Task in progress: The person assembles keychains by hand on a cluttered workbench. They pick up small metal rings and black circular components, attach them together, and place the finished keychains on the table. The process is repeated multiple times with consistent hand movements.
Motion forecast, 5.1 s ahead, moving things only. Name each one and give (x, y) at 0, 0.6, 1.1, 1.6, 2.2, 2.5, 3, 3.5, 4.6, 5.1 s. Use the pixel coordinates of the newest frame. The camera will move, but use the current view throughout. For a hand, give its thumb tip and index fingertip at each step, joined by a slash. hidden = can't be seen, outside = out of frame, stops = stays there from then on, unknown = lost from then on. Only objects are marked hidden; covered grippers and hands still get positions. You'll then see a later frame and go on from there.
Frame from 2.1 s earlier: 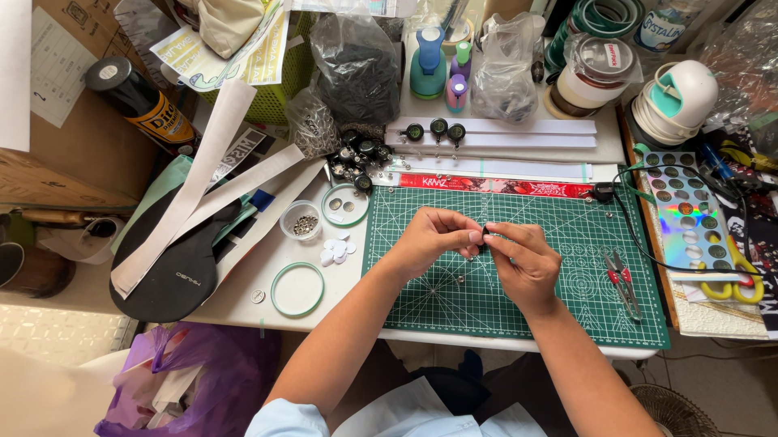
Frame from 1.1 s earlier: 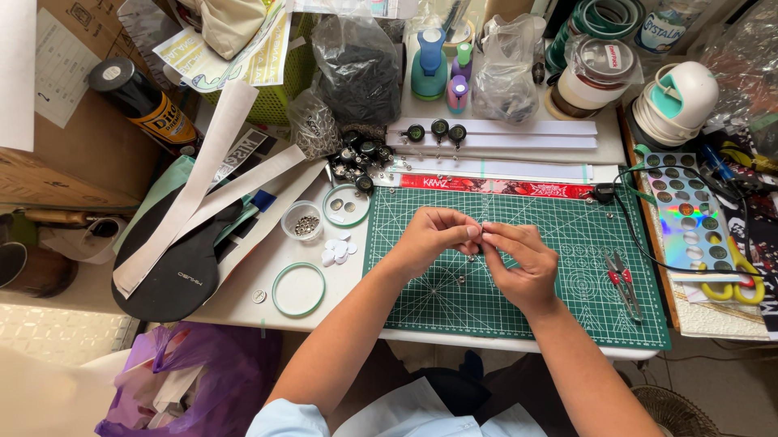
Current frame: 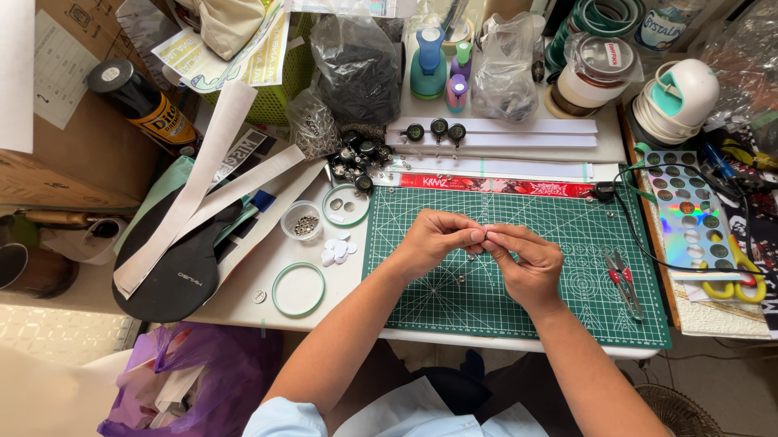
dark round sticker: (484, 233) (482, 230) (481, 231) (476, 235) (476, 238) (491, 226) (485, 265) (469, 269) (483, 294) (478, 255)
left hand: (478, 233)/(485, 232) (479, 232)/(483, 231) (478, 233)/(479, 233) (473, 237)/(470, 237) (473, 245)/(473, 238) (439, 221)/(438, 222) (478, 278)/(481, 266) (457, 275)/(466, 274) (460, 287)/(464, 280) (464, 266)/(470, 265)
right hand: (486, 245)/(486, 238) (483, 238)/(485, 231) (483, 237)/(482, 229) (476, 242)/(475, 235) (481, 244)/(480, 235) (502, 229)/(497, 223) (488, 269)/(495, 267) (479, 301)/(488, 281) (500, 276)/(491, 253) (494, 298)/(500, 261)

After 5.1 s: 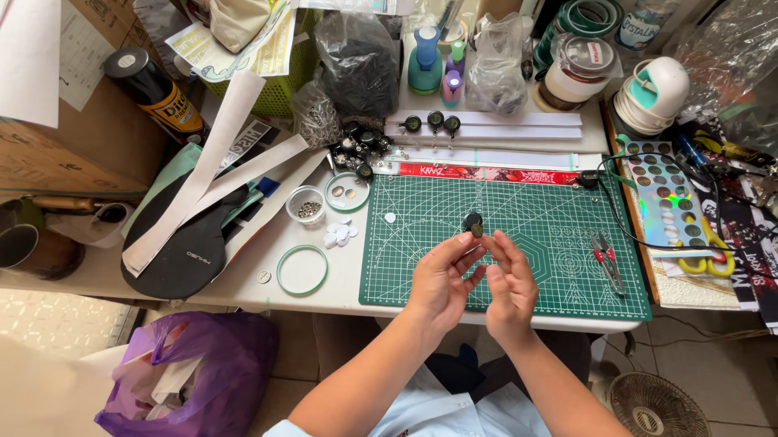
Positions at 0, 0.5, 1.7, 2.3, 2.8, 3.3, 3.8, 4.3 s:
dark round sticker: (477, 229) (471, 237) (471, 226) (476, 229) (467, 227) (458, 209) (465, 219) (466, 224)
left hand: (463, 239)/(469, 239) (467, 244)/(465, 240) (462, 225)/(464, 223) (467, 227)/(469, 230) (464, 225)/(461, 221) (451, 208)/(455, 208) (459, 221)/(461, 225) (459, 224)/(460, 228)
right hand: (492, 269)/(497, 235) (474, 269)/(485, 242) (480, 229)/(474, 228) (479, 240)/(479, 231) (481, 239)/(482, 216) (474, 226)/(478, 208) (473, 238)/(467, 212) (474, 240)/(465, 214)

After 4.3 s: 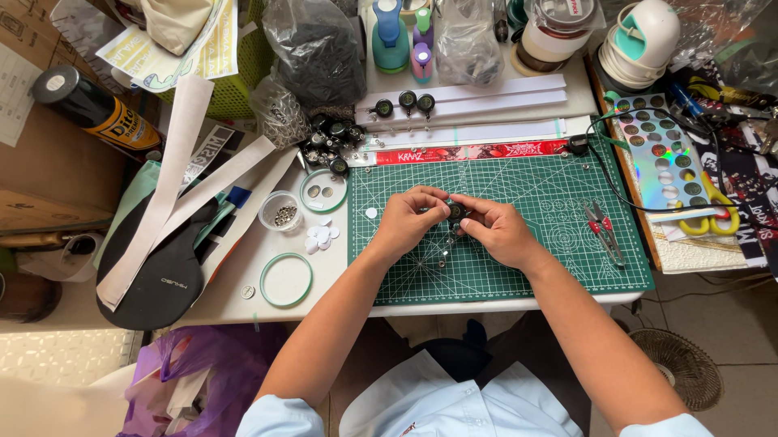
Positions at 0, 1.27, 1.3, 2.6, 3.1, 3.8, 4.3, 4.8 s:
left hand: (446, 210)/(447, 214) (448, 212)/(449, 216) (447, 212)/(449, 216) (449, 215)/(449, 218) (447, 218)/(448, 221) (449, 219)/(449, 220) (449, 220)/(449, 221) (439, 204)/(437, 194)

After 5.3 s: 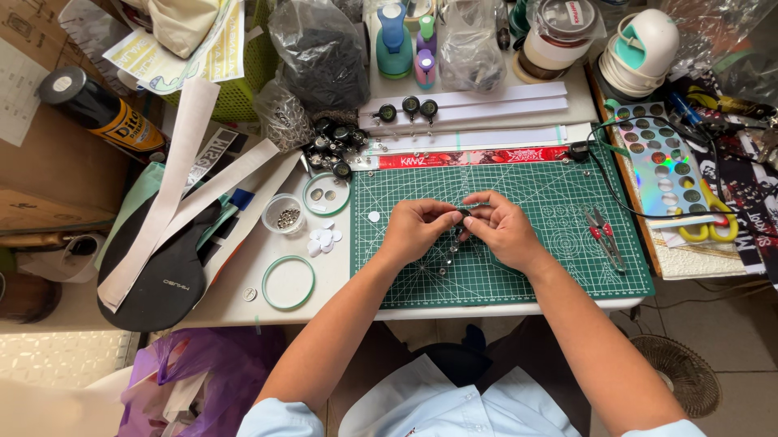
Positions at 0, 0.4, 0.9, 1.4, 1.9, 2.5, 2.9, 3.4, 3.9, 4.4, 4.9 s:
black badge reel with metal clip: (463, 216) (463, 216) (459, 217) (460, 215) (453, 192) (429, 136) (413, 102) (404, 111) stops
black badge reel with metal clip: (579, 152) (579, 152) (579, 152) (579, 152) (579, 152) (579, 152) (579, 152) (574, 149) (569, 146) (480, 225) (468, 224)
dark round sticker: (463, 214) (463, 214) (459, 217) (460, 215) (453, 189) (434, 158) (421, 137) (404, 111) stops
left hand: (456, 216)/(456, 210) (456, 215)/(456, 212) (451, 196)/(457, 218) (443, 196)/(460, 210) (457, 197)/(459, 198) (441, 135)/(436, 130) (423, 94)/(412, 87) (366, 66)/(359, 67) (424, 176)/(415, 176) (460, 204)/(460, 197) (316, 173)/(325, 175)
right hand: (468, 221)/(461, 205) (471, 217)/(460, 209) (470, 216)/(461, 206) (472, 214)/(462, 204) (455, 211)/(455, 185) (462, 187)/(476, 152) (457, 191)/(455, 184) (545, 164)/(538, 142) (572, 144)/(565, 132) (488, 215)/(474, 204) (477, 225)/(470, 212)

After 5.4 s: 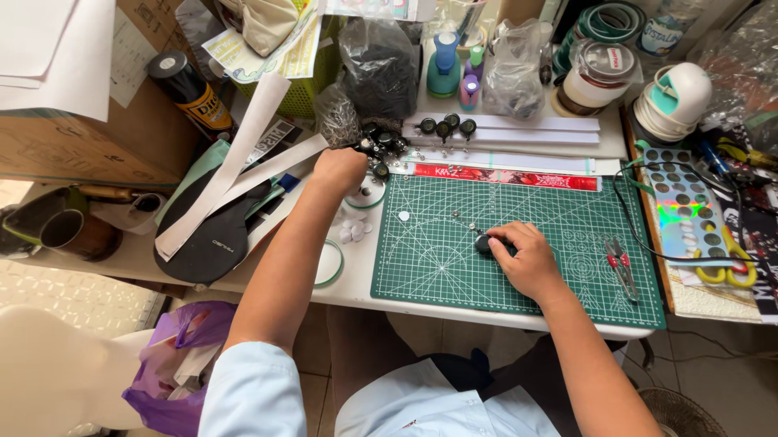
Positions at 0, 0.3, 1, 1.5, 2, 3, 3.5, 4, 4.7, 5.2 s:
dark round sticker: hidden hidden hidden hidden hidden (378, 174) (503, 178) (502, 178) (501, 182) (502, 187)
left hand: (348, 183)/(350, 179) (350, 181)/(354, 179) (359, 194)/(371, 186) (361, 191)/(369, 191) (362, 191)/(361, 187) (381, 175)/(385, 171) (494, 180)/(498, 174) (482, 176)/(491, 174) (491, 185)/(495, 187) (491, 189)/(494, 192)
right hand: (491, 242)/(488, 235) (491, 242)/(488, 236) (491, 242)/(488, 236) (489, 240)/(489, 235) (490, 238)/(490, 229) (433, 189)/(433, 179) (516, 177)/(509, 172) (511, 183)/(508, 177) (513, 195)/(507, 182) (508, 201)/(506, 183)

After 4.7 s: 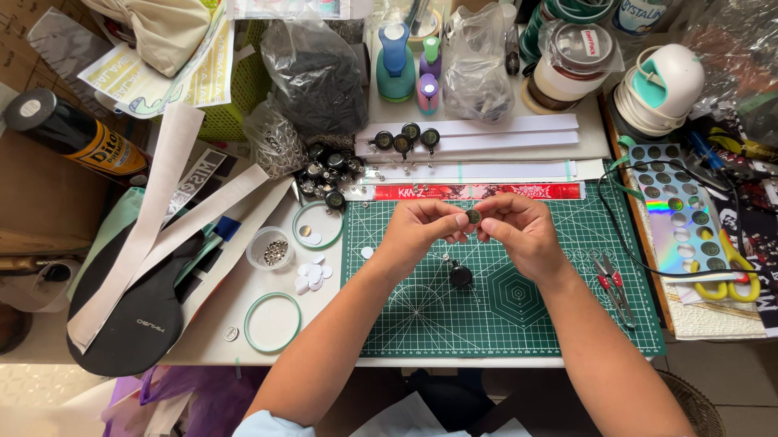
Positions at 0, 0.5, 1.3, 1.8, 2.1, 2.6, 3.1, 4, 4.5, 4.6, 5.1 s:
dark round sticker: (473, 216) (475, 222) hidden hidden hidden (400, 240) hidden hidden hidden hidden hidden
left hand: (462, 218)/(466, 217) (462, 223)/(467, 224) (300, 216)/(301, 215) (321, 219)/(322, 220) (311, 219)/(313, 216) (387, 241)/(381, 241) (329, 257)/(321, 250) (291, 299)/(296, 288) (305, 293)/(294, 274) (307, 295)/(300, 283) (307, 290)/(296, 281)
right hand: (488, 224)/(480, 209) (483, 231)/(479, 211) (471, 224)/(463, 207) (480, 214)/(473, 198) (481, 213)/(475, 197) (477, 221)/(471, 207) (481, 212)/(475, 199) (319, 248)/(312, 238) (309, 229)/(310, 227) stops

